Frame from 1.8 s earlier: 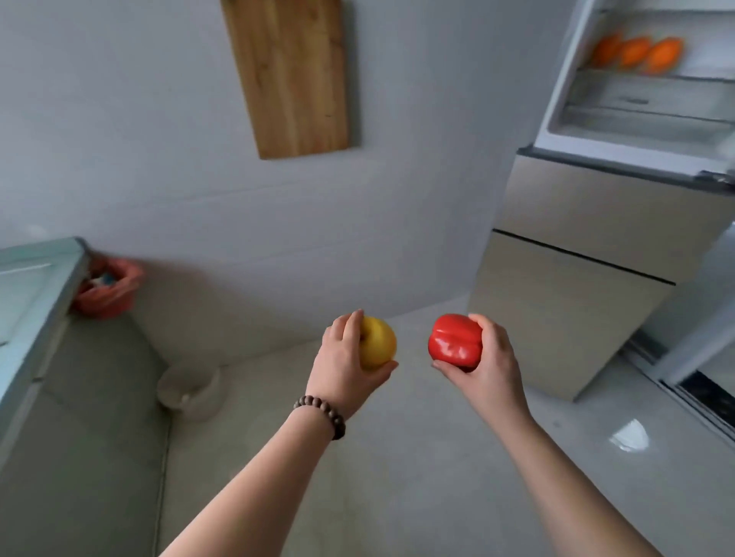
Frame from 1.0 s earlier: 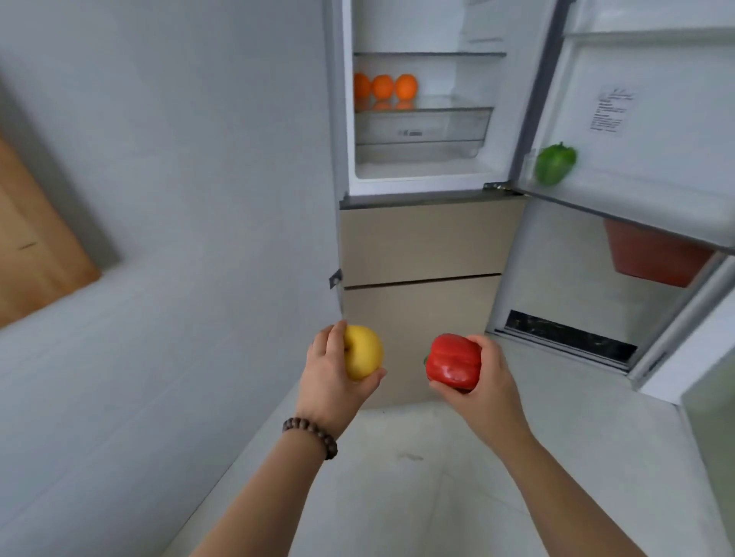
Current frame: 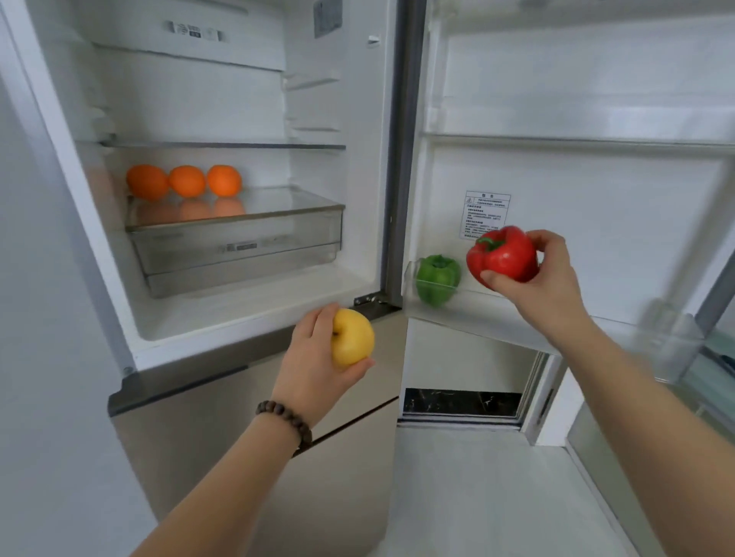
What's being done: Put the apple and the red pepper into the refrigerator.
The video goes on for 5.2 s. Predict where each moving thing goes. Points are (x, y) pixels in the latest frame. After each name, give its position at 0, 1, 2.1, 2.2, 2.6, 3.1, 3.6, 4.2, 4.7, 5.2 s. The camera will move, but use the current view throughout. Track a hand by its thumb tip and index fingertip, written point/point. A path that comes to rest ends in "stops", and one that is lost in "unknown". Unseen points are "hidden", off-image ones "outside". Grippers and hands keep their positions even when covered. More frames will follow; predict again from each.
yellow apple: (348, 338) (356, 313) (227, 230) (214, 216) (247, 187) (279, 182) stops
red bell pepper: (502, 257) (483, 287) stops
left hand: (373, 359)/(340, 301) (375, 330)/(353, 283) (251, 241)/(209, 206) (240, 227)/(196, 193) (265, 195)/(238, 171) (288, 185)/(268, 171) (292, 181)/(269, 169) (283, 181)/(262, 167) (271, 227)/(252, 206) (313, 298)/(309, 269)
right hand: (481, 276)/(521, 236) (478, 298)/(491, 283) (291, 227)/(299, 213) (272, 219)/(283, 205) (272, 215)/(286, 213) (284, 214)/(295, 212) (284, 214)/(295, 212) (285, 215)/(295, 212) (282, 226)/(295, 208) (342, 304)/(362, 296)

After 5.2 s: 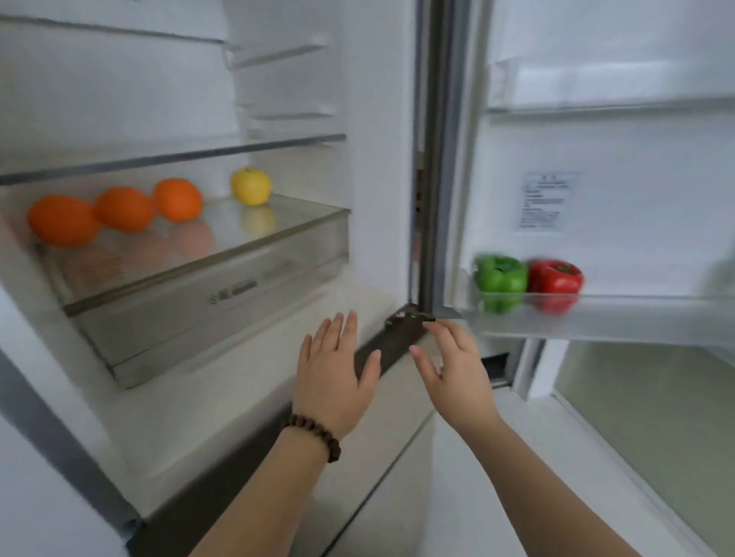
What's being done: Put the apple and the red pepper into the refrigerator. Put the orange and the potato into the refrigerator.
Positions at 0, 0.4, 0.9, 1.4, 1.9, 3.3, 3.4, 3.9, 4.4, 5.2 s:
left hand: (376, 347)/(352, 306) (702, 545)/(661, 470) unknown
right hand: (412, 345)/(423, 326) outside unknown

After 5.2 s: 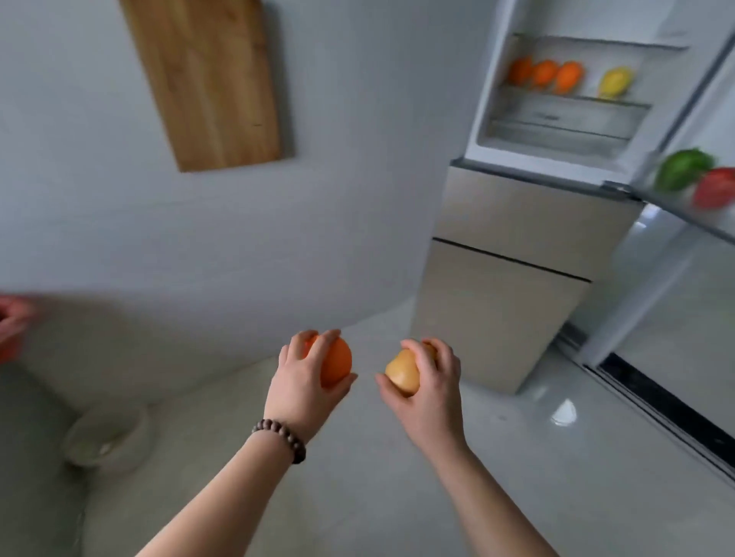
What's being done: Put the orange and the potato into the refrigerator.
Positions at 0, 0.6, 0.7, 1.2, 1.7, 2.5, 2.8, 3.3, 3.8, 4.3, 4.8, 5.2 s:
orange: (328, 359) (438, 224) (448, 198) (507, 132) (575, 79) (590, 80) stops
potato: (409, 369) (493, 239) (502, 213) (546, 156) (591, 119) (595, 115) (585, 108) (563, 118) (559, 123) (563, 112) (560, 65) (513, 117)
left hand: (356, 372)/(338, 329) (455, 232)/(445, 200) (463, 205)/(449, 177) (518, 142)/(510, 109) (582, 89)/(569, 63) (595, 85)/(581, 72) (588, 77)/(575, 68) (539, 108)/(533, 91) (533, 116)/(511, 135) (530, 114)/(521, 130) (529, 118)/(522, 137) (524, 126)/(520, 141)
right hand: (380, 374)/(401, 343) (472, 238)/(493, 224) (482, 212)/(503, 198) (526, 155)/(548, 143) (572, 121)/(592, 105) (579, 116)/(603, 101) (568, 109)/(591, 96) (544, 122)/(567, 105) (542, 126)/(563, 111) (545, 117)/(564, 101) (544, 77)/(562, 50) (509, 121)/(502, 112)

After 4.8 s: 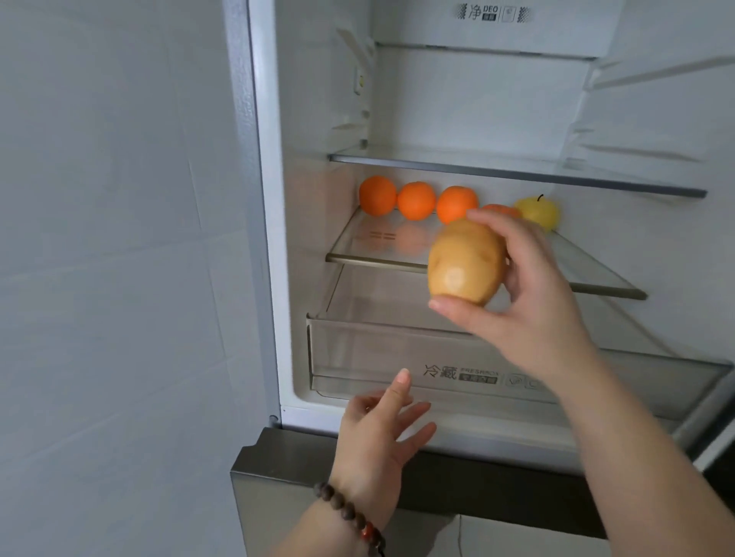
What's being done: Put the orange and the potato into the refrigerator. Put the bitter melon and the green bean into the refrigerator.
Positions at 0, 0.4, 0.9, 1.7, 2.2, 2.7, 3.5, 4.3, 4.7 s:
potato: (466, 263) (376, 335) (362, 353) (363, 359) (363, 359) hidden hidden hidden hidden
clear plastic fridge drawer: (494, 377) (492, 399) (492, 400) (504, 394) (504, 394) hidden hidden hidden hidden
left hand: (410, 374)/(404, 392) (400, 401)/(402, 422) (391, 396)/(400, 421) (389, 446)/(397, 447) outside unknown
right hand: (428, 305)/(460, 214) (364, 352)/(349, 312) (363, 378)/(340, 321) (475, 473)/(482, 395) outside unknown

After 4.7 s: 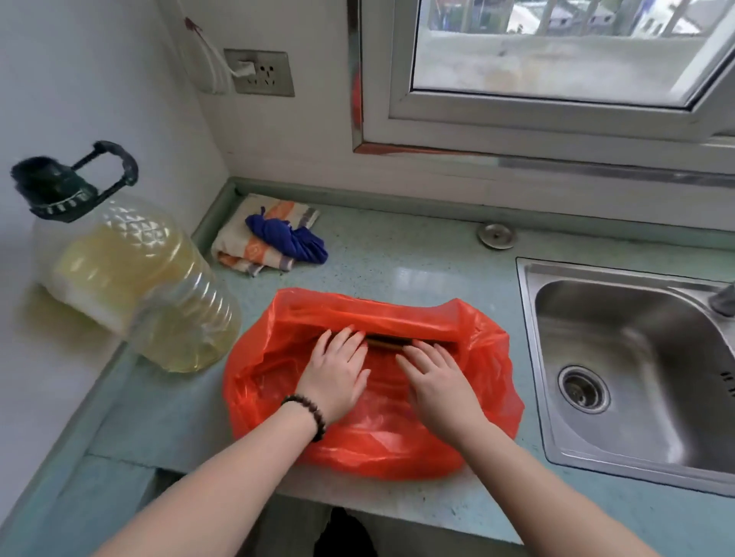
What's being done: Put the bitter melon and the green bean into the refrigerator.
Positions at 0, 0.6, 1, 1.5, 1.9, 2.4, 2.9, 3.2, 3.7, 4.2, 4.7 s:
bitter melon: (388, 341) (388, 341) (388, 341) (388, 341) (392, 322) (416, 222) (452, 257) (465, 304) (522, 328) outside hidden
flat green bean: (362, 341) (362, 341) (362, 341) (362, 341) (362, 341) (362, 341) (362, 341) (350, 342) (417, 295) outside hidden
red plastic bag: (373, 381) (371, 361) (376, 362) (364, 358) (364, 358) (364, 358) (364, 358) (364, 358) (364, 358) (364, 358) hidden
left hand: (367, 374)/(360, 361) (365, 346)/(371, 287) (373, 330)/(370, 282) (403, 353)/(407, 292) (401, 341)/(395, 301) (423, 251)/(411, 232) (378, 329)/(376, 317) (356, 345)/(358, 332) (416, 302)/(412, 289) outside unknown
right hand: (413, 398)/(403, 366) (429, 356)/(429, 294) (448, 346)/(461, 301) (435, 340)/(435, 301) (436, 337)/(440, 320) (402, 287)/(413, 254) (438, 289)/(451, 271) (449, 332)/(463, 315) (489, 354)/(508, 342) outside unknown

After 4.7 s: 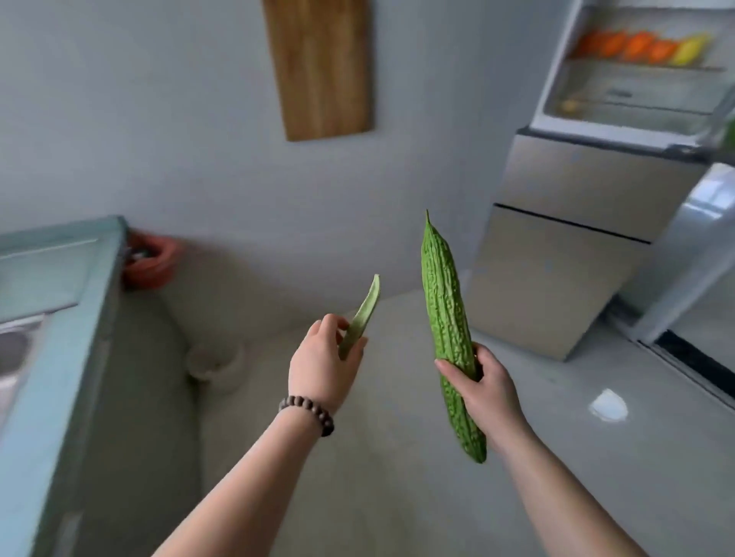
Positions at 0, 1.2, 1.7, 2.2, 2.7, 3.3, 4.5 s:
bitter melon: (450, 339) (613, 107) (645, 29) (616, 89) (611, 101) (637, 73) (637, 73)
flat green bean: (355, 330) (548, 104) (583, 36) (597, 18) (610, 16) (635, 26) (622, 96)
left hand: (362, 335)/(346, 329) (548, 113)/(540, 112) (583, 45)/(577, 41) (597, 24)/(594, 20) (610, 24)/(609, 19) (639, 37)/(639, 30) (644, 98)/(644, 97)
right hand: (438, 362)/(447, 354) (601, 124)/(610, 121) (652, 49)/(664, 32) (622, 96)/(623, 89) (619, 107)/(619, 99) (643, 68)/(649, 65) (663, 82)/(672, 80)

